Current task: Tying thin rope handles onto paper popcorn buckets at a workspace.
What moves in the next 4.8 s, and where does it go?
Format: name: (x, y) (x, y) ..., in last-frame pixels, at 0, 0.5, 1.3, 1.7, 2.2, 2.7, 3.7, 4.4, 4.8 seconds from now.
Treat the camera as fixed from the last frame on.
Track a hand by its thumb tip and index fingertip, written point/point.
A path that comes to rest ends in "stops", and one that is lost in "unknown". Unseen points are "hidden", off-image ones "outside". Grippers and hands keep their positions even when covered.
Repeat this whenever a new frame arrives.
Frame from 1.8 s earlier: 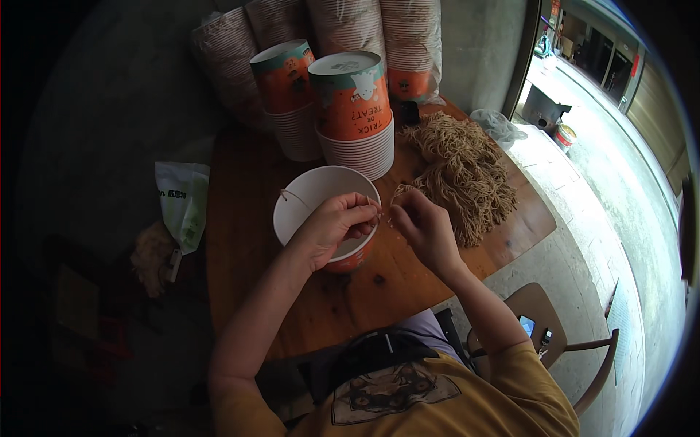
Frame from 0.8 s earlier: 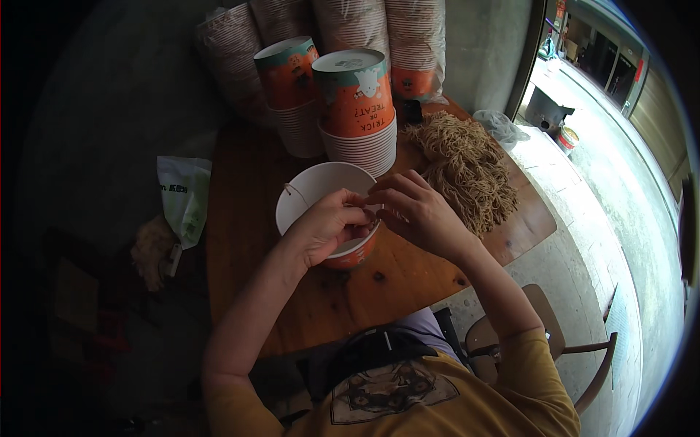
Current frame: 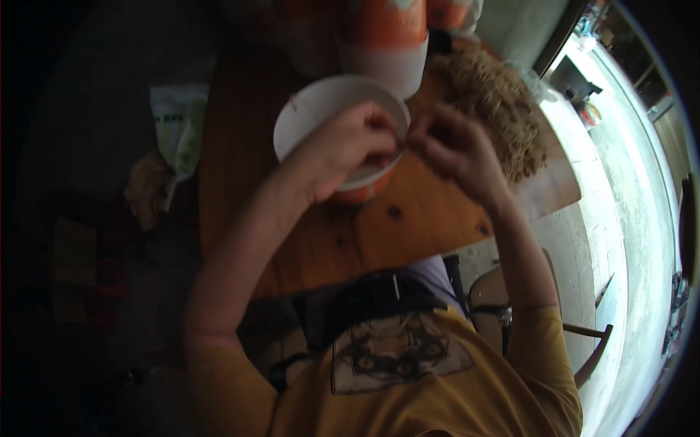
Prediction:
thin tan rope handle: (311, 110) (318, 111) (326, 106) (323, 108) (322, 109) (323, 108) (325, 115) stops
left hand: (394, 144)/(397, 133) (395, 153)/(389, 140) (387, 153)/(384, 134) (379, 155)/(381, 145) (386, 153)/(387, 147) (392, 155)/(388, 151) (396, 151)/(397, 146) (399, 151)/(402, 152) (398, 147)/(402, 151)
right hand: (411, 141)/(417, 142) (415, 133)/(417, 136) (404, 159)/(406, 148) (404, 156)/(408, 151) (405, 156)/(410, 150) (405, 157)/(410, 149) (412, 154)/(417, 146) (412, 152)/(420, 143) (412, 160)/(417, 147)

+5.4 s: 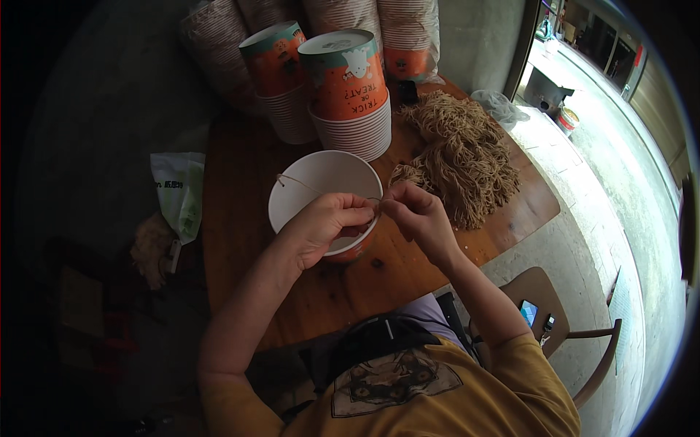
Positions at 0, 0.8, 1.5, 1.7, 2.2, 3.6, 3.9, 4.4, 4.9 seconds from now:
orange Halloween paper bucket: (326, 204) (326, 200) (328, 196) (319, 200) (310, 203) (225, 179) (222, 152) (229, 129) (222, 121)
orange Halloween paper bucket: (345, 74) (345, 74) (345, 74) (345, 74) (345, 74) (345, 74) (345, 74) (343, 75) (333, 24)
thin tan rope handle: (306, 187) (307, 185) (348, 172) (340, 175) (313, 166) (283, 186) (272, 160) hidden hidden
left hand: (371, 210)/(376, 210) (376, 210)/(373, 211) (365, 232)/(351, 232) (357, 236)/(342, 235) (361, 239)/(346, 231) (236, 185)/(204, 168) (233, 153)/(210, 146) (232, 134)/(206, 126) (245, 156)/(239, 141)
right hand: (387, 203)/(386, 204) (402, 183)/(396, 189) (397, 197)/(389, 189) (385, 195)/(377, 189) (343, 210)/(329, 201) (362, 237)/(353, 232) (364, 208)/(357, 205) (338, 70)/(345, 35) (335, 14)/outside

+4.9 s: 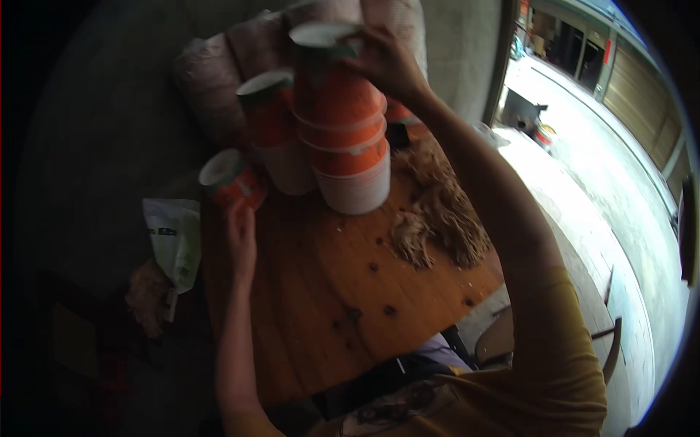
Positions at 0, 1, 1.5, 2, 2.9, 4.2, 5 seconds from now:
orange Halloween paper bucket: (335, 74) (388, 60) (346, 235) (343, 231) (283, 300) (304, 278) (304, 278)
orange Halloween paper bucket: (341, 133) (307, 126) (295, 134) (275, 161) (284, 206) stops
thin tan rope handle: hidden hidden hidden hidden (411, 210) (390, 315) (396, 313)
left hand: (248, 210)/(239, 193) (284, 78)/(284, 75) (281, 139)/(290, 99) (242, 156)/(249, 144) (256, 349)/(255, 344) (361, 332)/(361, 314) (394, 334)/(390, 319)
right hand: (339, 64)/(343, 40) (426, 70)/(444, 46) (365, 264)/(357, 231) (363, 233)/(364, 207) (392, 236)/(398, 228) (390, 291)/(382, 302) (393, 289)/(387, 299)

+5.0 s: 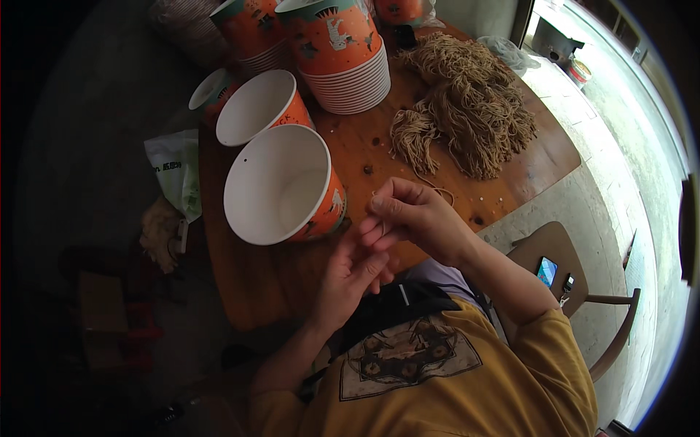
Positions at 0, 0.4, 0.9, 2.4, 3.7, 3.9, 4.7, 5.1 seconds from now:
thin tan rope handle: (384, 225) (379, 233) (422, 208) (413, 197) (340, 166) (341, 156) (350, 166) (346, 178)
left hand: (380, 251)/(380, 233) (364, 254)/(359, 250) (340, 260)/(334, 255) (317, 218)/(325, 201) (341, 168)/(350, 172) (345, 174)/(355, 176) (343, 173)/(352, 172) (341, 183)/(344, 174)
right hand: (378, 194)/(373, 207) (390, 199)/(399, 189) (348, 251)/(354, 247) (335, 214)/(348, 208) (331, 140)/(327, 135) (340, 140)/(336, 133) (340, 211)/(348, 200) (357, 178)/(357, 163)

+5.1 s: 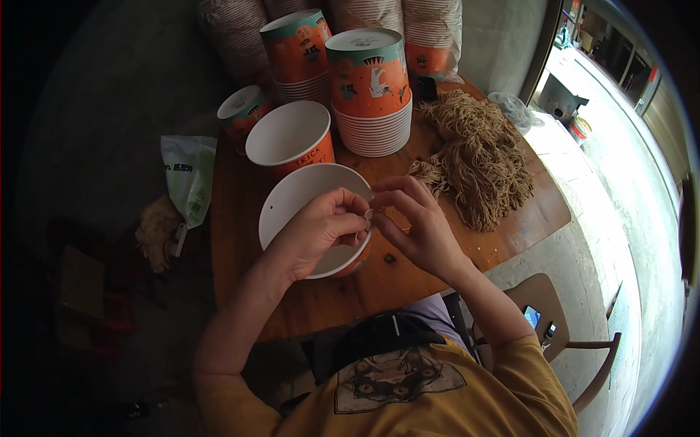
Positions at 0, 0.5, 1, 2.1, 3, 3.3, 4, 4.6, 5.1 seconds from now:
thin tan rope handle: (370, 216) (366, 221) (361, 220) (356, 221) (362, 218) (365, 220) (365, 212) stops
left hand: (365, 220)/(368, 213) (362, 224)/(362, 207) (344, 227)/(353, 202) (353, 228)/(351, 219) (359, 220)/(358, 205) (361, 225)/(359, 201) (357, 214)/(352, 193) (359, 217)/(355, 200) (364, 214)/(361, 198)
right hand: (379, 218)/(381, 205) (377, 224)/(382, 219) (375, 223)/(380, 217) (367, 226)/(375, 220) (370, 224)/(377, 218) (375, 225)/(381, 217) (371, 219)/(376, 211) (375, 225)/(376, 214) (376, 218)/(379, 210)

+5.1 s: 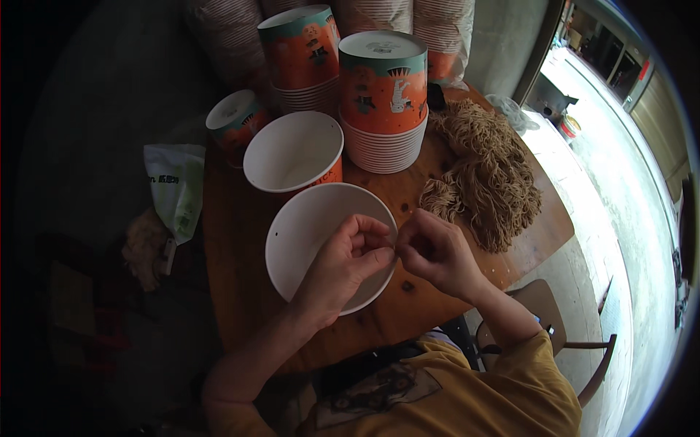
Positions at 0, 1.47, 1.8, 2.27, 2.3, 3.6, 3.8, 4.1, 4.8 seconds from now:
thin tan rope handle: (395, 248) (399, 251) (401, 255) (410, 262) (410, 262) (403, 260) (402, 261) (398, 261) (408, 259)
left hand: (391, 250)/(383, 229) (390, 256)/(389, 246) (391, 257)/(389, 250) (391, 256)/(389, 248) (391, 256)/(389, 248) (392, 265)/(391, 256) (393, 264)/(393, 256) (390, 264)/(390, 256) (388, 262)/(387, 257)
right hand: (401, 252)/(405, 244) (409, 253)/(402, 259) (410, 259)/(410, 258) (404, 267)/(411, 250) (403, 267)/(411, 251) (412, 262)/(413, 252) (410, 266)/(411, 255) (402, 269)/(410, 258) (424, 259)/(425, 260)

